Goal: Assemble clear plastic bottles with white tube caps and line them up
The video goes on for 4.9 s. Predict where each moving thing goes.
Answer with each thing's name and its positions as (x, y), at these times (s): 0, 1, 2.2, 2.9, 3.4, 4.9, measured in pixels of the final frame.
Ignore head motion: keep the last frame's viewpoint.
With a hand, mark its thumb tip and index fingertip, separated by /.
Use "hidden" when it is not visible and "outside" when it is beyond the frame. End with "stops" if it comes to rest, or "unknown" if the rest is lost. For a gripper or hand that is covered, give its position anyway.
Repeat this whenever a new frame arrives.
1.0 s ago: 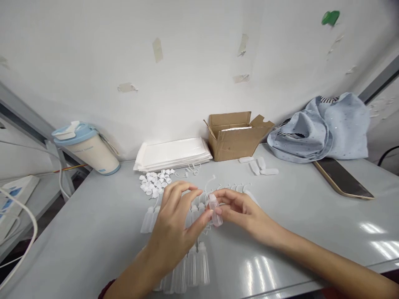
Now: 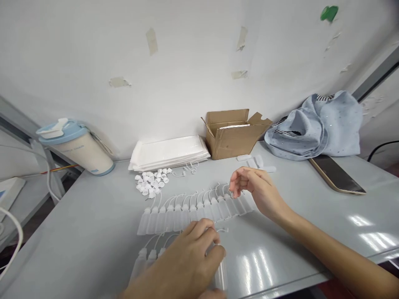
clear plastic bottle with tube cap: (220, 270) (214, 267) (213, 264) stops
clear plastic bottle: (244, 157) (244, 157) (243, 157) (222, 184) (214, 217) (208, 213)
thin white tube cap: hidden hidden (176, 177) (189, 187) (198, 193) (197, 185)
left hand: (221, 292)/(222, 266) (221, 283)/(214, 262) (176, 180)/(176, 182) (190, 192)/(190, 197) (197, 199)/(198, 205) (203, 203)/(198, 207)
right hand: (238, 170)/(233, 183) (245, 161)/(242, 175) (248, 162)/(238, 158) (236, 195)/(225, 189) (229, 236)/(214, 232) (224, 234)/(211, 232)

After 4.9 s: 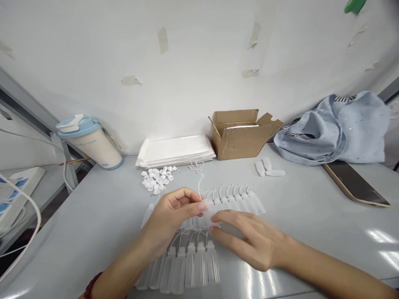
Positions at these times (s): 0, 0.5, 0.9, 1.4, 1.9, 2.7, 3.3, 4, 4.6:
clear plastic bottle: (211, 213) (214, 219) (218, 208) (215, 209) (216, 213) (229, 263) (228, 272) (223, 267) (223, 261)
thin white tube cap: (201, 184) (207, 183) (212, 176) (208, 182) (206, 184) (221, 209) (232, 226) (231, 224) (220, 231)
left hand: (207, 203)/(201, 206) (207, 207)/(204, 209) (213, 226)/(217, 200) (215, 223)/(216, 198) (219, 226)/(215, 198) (230, 292)/(236, 252) outside/(233, 266) (231, 283)/(223, 261) (192, 198)/(194, 199)
right hand: (227, 236)/(213, 232) (222, 228)/(213, 219) (217, 219)/(215, 186) (215, 222)/(211, 190) (217, 227)/(214, 193) (236, 185)/(229, 170) (233, 182)/(228, 173) (232, 182)/(229, 175) (243, 170)/(238, 166)

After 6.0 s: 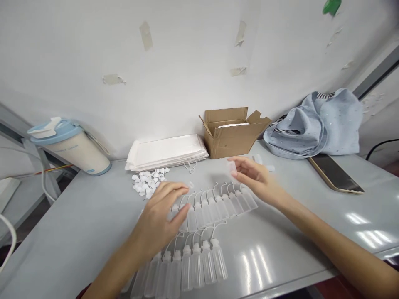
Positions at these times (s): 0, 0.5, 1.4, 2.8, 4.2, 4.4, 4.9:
clear plastic bottle: (234, 169) (224, 193) (215, 211) (215, 219) (233, 256) (239, 284) (231, 268)
thin white tube cap: (190, 186) (205, 197) (196, 217) (204, 200) (218, 209) (230, 222) hidden
left hand: (186, 202)/(191, 193) (200, 222)/(209, 210) (204, 218)/(205, 219) (200, 215)/(203, 213) (230, 265)/(233, 239) (240, 288)/(241, 262) (234, 286)/(239, 246)
right hand: (234, 172)/(229, 163) (224, 199)/(230, 193) (220, 217)/(219, 210) (217, 219)/(205, 213) (231, 200)/(223, 199) (236, 177)/(232, 181) (234, 178)/(231, 183)

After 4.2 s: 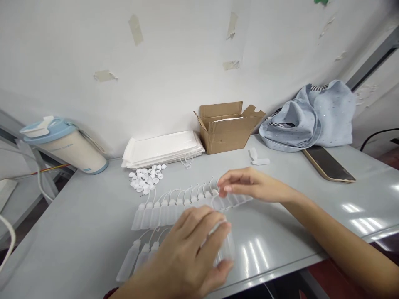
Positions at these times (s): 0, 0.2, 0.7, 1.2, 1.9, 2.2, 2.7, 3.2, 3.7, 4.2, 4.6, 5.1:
clear plastic bottle: (227, 243) (233, 270) (227, 257) (224, 250) stops
clear plastic bottle: (261, 162) (261, 162) (261, 162) (261, 162) (260, 162) (260, 162) (260, 161) (259, 162) (213, 200) (207, 214) (210, 209) (212, 203)
thin white tube cap: (213, 202) (226, 214) hidden hidden (216, 220) (216, 220) (216, 220) (216, 220) (216, 220) hidden hidden hidden
thin white tube cap: hidden hidden hidden hidden hidden hidden (189, 165) (175, 180) (190, 190) (197, 203) (201, 200) (205, 196)
left hand: (224, 252)/(227, 228) (234, 274)/(235, 250) (230, 273)/(234, 236) (224, 266)/(226, 244) (197, 212)/(199, 197) (178, 176)/(180, 174) (191, 172)/(194, 174) (173, 182)/(175, 182) (186, 195)/(190, 198) (191, 205)/(199, 205) (195, 210)/(207, 204) (197, 216)/(208, 201)
right hand: (225, 191)/(218, 191) (229, 170)/(226, 174) (228, 170)/(225, 176) (228, 169)/(225, 175) (237, 157)/(236, 162) (249, 155)/(244, 156) (262, 156)/(253, 155) (261, 165)/(258, 162) (214, 207)/(208, 198) (208, 224)/(199, 210) (210, 217)/(200, 205) (213, 209)/(204, 195)

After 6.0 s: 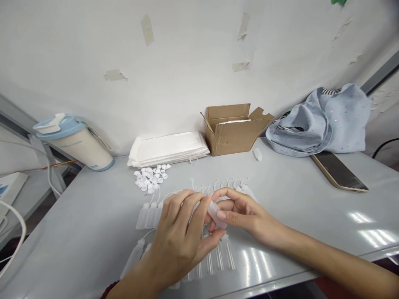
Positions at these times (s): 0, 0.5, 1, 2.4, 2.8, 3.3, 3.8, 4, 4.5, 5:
clear plastic bottle: (217, 215) (215, 222) (229, 238) (243, 258) (245, 264) (241, 258) (239, 250) stops
thin white tube cap: (194, 185) hidden hidden (234, 214) (232, 217) (230, 220) (228, 223) stops
thin white tube cap: hidden hidden hidden hidden hidden hidden hidden hidden (196, 159) (193, 173)
left hand: (218, 223)/(211, 201) (211, 220)/(214, 203) (229, 241)/(228, 217) (253, 277)/(248, 243) (258, 286)/(249, 249) (250, 270)/(240, 240) (233, 232)/(226, 211) (192, 172)/(195, 170) (188, 159)/(191, 167) (183, 179)/(188, 182)
right hand: (219, 214)/(212, 203) (216, 224)/(211, 208) (231, 230)/(222, 225) (240, 174)/(232, 175) (243, 169)/(236, 174) (246, 162)/(242, 169) (247, 159)/(245, 167) (249, 157)/(248, 163) (256, 156)/(257, 153) (254, 161)/(251, 158)

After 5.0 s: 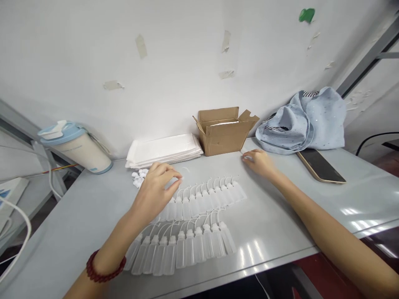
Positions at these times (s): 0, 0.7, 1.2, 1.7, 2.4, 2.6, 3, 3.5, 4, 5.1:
clear plastic bottle: (246, 153) (225, 169) (206, 199) (206, 197) (208, 200) (208, 201) (209, 201) (210, 205) (234, 230) (226, 237)
thin white tube cap: (185, 171) (196, 192) (200, 197) (199, 195) (193, 191) (194, 191) hidden hidden hidden (217, 214)
clear plastic bottle with tube cap: (239, 191) (239, 191) hidden hidden hidden hidden hidden hidden hidden (219, 183)
left hand: (177, 177)/(181, 179) (189, 197)/(195, 202) (196, 202)/(200, 203) (195, 204)/(204, 198) (197, 202)/(203, 198) (198, 203)/(203, 200) (201, 206)/(203, 196) (211, 213)/(210, 199) (232, 235)/(234, 213) (152, 183)/(151, 184)
right hand: (245, 159)/(242, 157) (227, 171)/(221, 166) (208, 206)/(201, 196) (209, 204)/(201, 193) (209, 207)/(203, 197) (208, 208)/(202, 198) (206, 207)/(204, 200) (205, 211)/(206, 203) (235, 166)/(231, 180) (214, 187)/(211, 177)

